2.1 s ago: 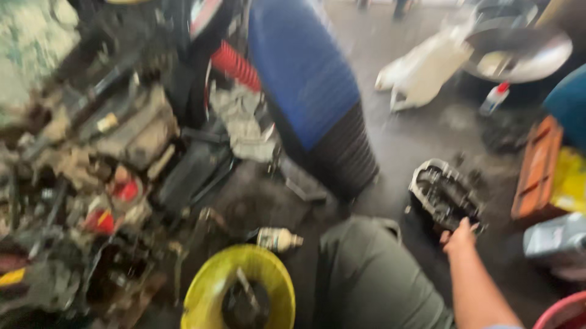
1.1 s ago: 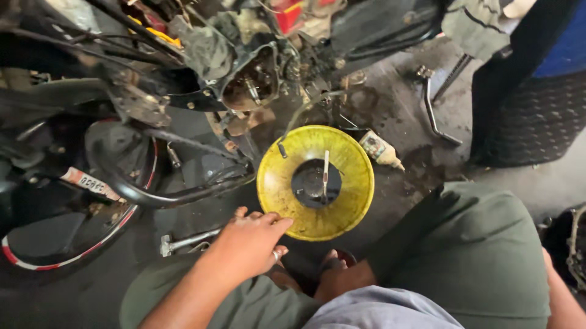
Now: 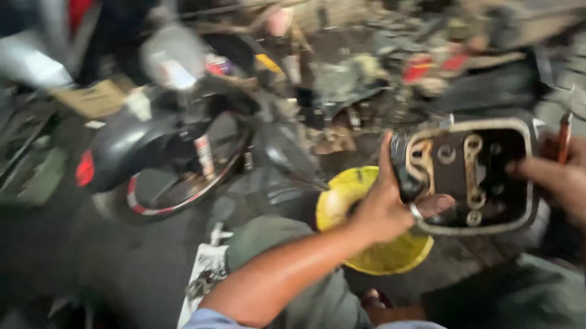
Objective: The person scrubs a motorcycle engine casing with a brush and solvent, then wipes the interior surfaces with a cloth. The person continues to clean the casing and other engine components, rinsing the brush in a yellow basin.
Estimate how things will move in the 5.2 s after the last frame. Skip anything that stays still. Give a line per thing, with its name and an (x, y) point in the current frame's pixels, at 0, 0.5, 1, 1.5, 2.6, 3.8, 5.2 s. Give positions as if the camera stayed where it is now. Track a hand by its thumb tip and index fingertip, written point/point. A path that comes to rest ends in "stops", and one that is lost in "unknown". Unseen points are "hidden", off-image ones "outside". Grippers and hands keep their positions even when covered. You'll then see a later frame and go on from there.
black metal engine cylinder head casing: (467, 175) (336, 166) (347, 166) (379, 185) (438, 161) (341, 111) (335, 126)
thin orange-handled cleaning tool: (564, 142) (432, 173) (430, 173) (431, 200) (477, 211) (442, 174) (485, 163)
left hand: (439, 202)/(391, 131) (299, 187)/(247, 133) (306, 188)/(255, 132) (327, 155)/(315, 126) (414, 189)/(376, 144) (310, 152)/(310, 115) (299, 173)/(299, 127)
right hand: (512, 169)/(521, 160) (404, 184)/(396, 161) (402, 190)/(398, 163) (413, 211)/(400, 197) (445, 208)/(437, 197) (444, 191)/(438, 178) (477, 179)/(480, 152)

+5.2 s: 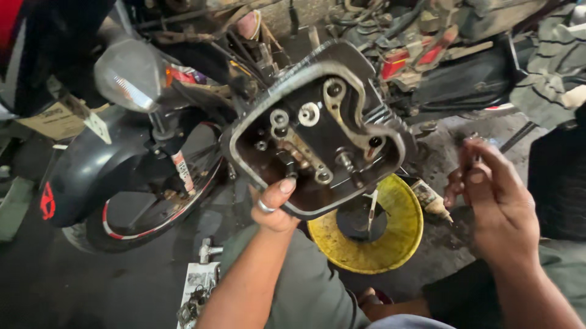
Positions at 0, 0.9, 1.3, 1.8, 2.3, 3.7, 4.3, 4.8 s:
black metal engine cylinder head casing: (319, 133) (325, 139) (330, 151) (329, 145) (330, 146) (317, 134) (309, 131) (308, 130)
thin orange-handled cleaning tool: (472, 157) (439, 179) (442, 175) (436, 175) (435, 170) (412, 185) (387, 191) (388, 190)
left hand: (285, 186)/(281, 136) (288, 190)/(283, 140) (295, 195)/(288, 141) (292, 190)/(289, 134) (296, 187)/(295, 138) (286, 181)/(283, 137) (280, 178)/(274, 135) (282, 180)/(269, 130)
right hand: (467, 174)/(466, 146) (458, 189)/(458, 170) (465, 187)/(462, 168) (453, 185)/(453, 162) (455, 186)/(453, 166) (427, 206)/(430, 184) (402, 208)/(404, 187) (405, 211)/(405, 189)

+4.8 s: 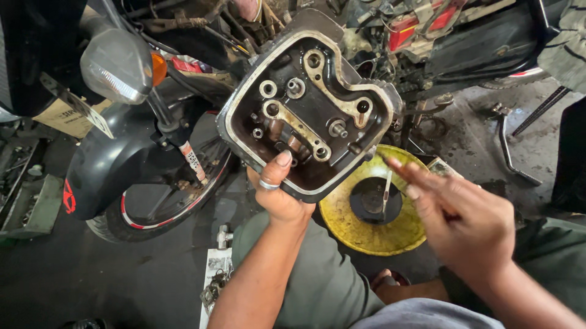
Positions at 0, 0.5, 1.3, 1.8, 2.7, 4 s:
black metal engine cylinder head casing: (309, 108) (307, 108) (312, 110) (312, 112) (311, 111) (321, 124)
thin orange-handled cleaning tool: (396, 166) (393, 169) (401, 166) (401, 168) (393, 180) (476, 134)
left hand: (284, 161)/(269, 111) (281, 164)/(266, 112) (281, 160)/(276, 114) (280, 157)/(275, 117) (282, 163)/(268, 113) (279, 153)/(288, 123)
right hand: (415, 188)/(415, 164) (412, 183)/(413, 175) (419, 182)/(419, 175) (417, 187)/(419, 180) (414, 194)/(415, 184) (472, 155)/(482, 135)

